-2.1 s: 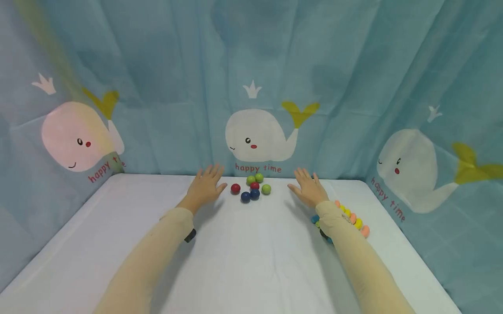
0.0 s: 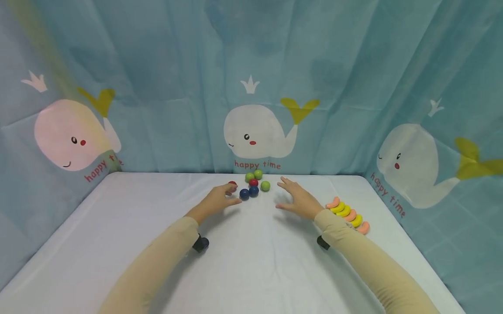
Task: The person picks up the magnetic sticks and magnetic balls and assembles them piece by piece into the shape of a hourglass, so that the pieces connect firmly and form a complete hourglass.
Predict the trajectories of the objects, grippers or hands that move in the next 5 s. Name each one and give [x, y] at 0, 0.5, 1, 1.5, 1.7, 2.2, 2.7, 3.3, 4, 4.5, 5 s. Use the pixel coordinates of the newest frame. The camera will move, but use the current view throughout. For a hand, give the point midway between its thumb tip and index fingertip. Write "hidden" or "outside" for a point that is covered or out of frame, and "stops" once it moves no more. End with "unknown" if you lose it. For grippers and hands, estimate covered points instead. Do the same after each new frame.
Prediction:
dark blue magnetic ball: [244, 194] [244, 194] [244, 194] [244, 194] [245, 194] [244, 194] [242, 198] [237, 203] [235, 211] stops
pink curved magnetic stick: [334, 203] [334, 203] [334, 203] [334, 203] [334, 203] [334, 203] [333, 204] [309, 195] [265, 211] [253, 213] [250, 214]
left hand: [234, 194] [236, 192] [238, 191] [239, 191] [240, 191] [240, 194] [238, 198] [231, 203] [228, 210] [225, 210] [229, 212]
right hand: [273, 196] [294, 189] [322, 188] [336, 192] [338, 194] [340, 199] [334, 199] [307, 188] [266, 203] [255, 207] [252, 208]

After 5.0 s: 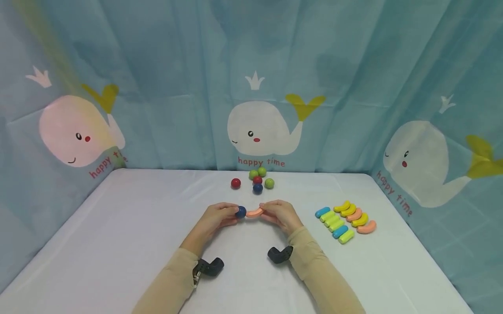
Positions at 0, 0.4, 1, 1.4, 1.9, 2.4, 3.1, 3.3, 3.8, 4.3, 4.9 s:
dark blue magnetic ball: [240, 212] [241, 211] [239, 208] [238, 207] [235, 206] [234, 209] [234, 212] [233, 211] [231, 211] [229, 210] [227, 210]
pink curved magnetic stick: [255, 213] [255, 212] [252, 212] [251, 211] [248, 212] [247, 214] [249, 216] [248, 214] [247, 214] stops
right hand: [257, 206] [257, 206] [257, 208] [256, 209] [254, 210] [251, 212] [253, 214] [253, 212] [254, 208] [261, 191] [255, 188]

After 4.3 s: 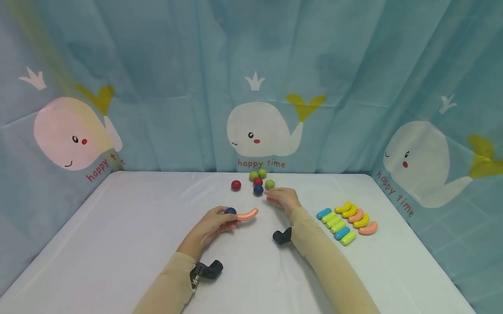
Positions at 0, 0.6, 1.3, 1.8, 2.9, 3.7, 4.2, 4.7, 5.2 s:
dark blue magnetic ball: [258, 190] [258, 190] [260, 198] [264, 213] [263, 218] stops
right hand: [262, 192] [255, 190] [256, 196] [259, 214] [258, 218] [258, 219] [284, 203] [321, 193] [341, 190]

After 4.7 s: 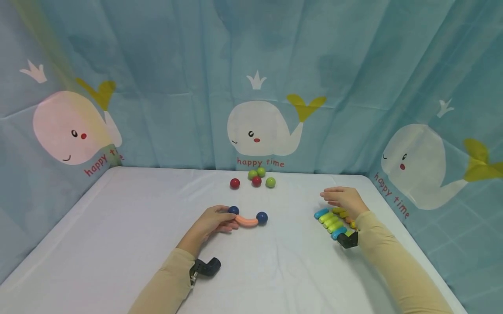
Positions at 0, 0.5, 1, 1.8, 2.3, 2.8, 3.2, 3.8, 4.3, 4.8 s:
yellow curved magnetic stick: [340, 209] [340, 209] [340, 209] [340, 209] [339, 208] [335, 201] [332, 195] [287, 210] [277, 213] [276, 213]
right hand: [319, 193] [339, 190] [348, 198] [343, 201] [340, 200] unknown

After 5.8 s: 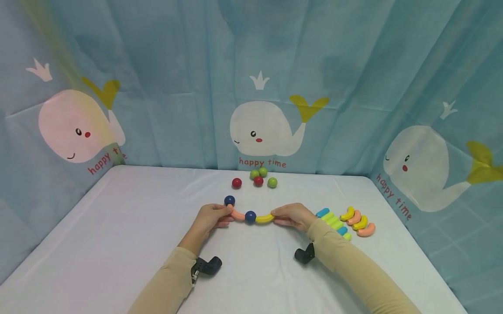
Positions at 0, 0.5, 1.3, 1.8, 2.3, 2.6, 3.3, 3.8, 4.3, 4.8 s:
green magnetic ball: [272, 182] [272, 182] [272, 182] [272, 182] [273, 186] [278, 195] [282, 209] [279, 211] stops
right hand: [268, 213] [270, 210] [277, 182] [269, 182] [269, 185] [273, 194] [277, 209] [273, 211] [273, 211] [301, 195]

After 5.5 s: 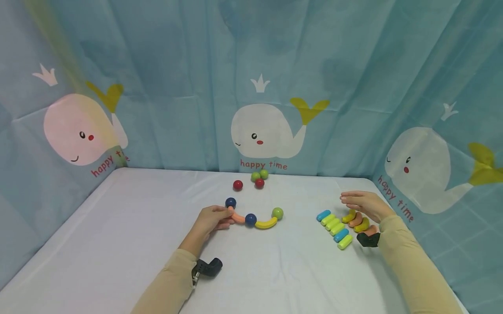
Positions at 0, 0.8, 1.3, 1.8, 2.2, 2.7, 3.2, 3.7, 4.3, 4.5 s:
yellow curved magnetic stick: [350, 216] [350, 216] [349, 217] [344, 214] [347, 209] [310, 200] [294, 204] [287, 205] stops
right hand: [338, 198] [354, 207] [351, 211] [347, 210] [349, 205] [310, 193] [292, 195] [285, 196] [282, 202] [283, 203]

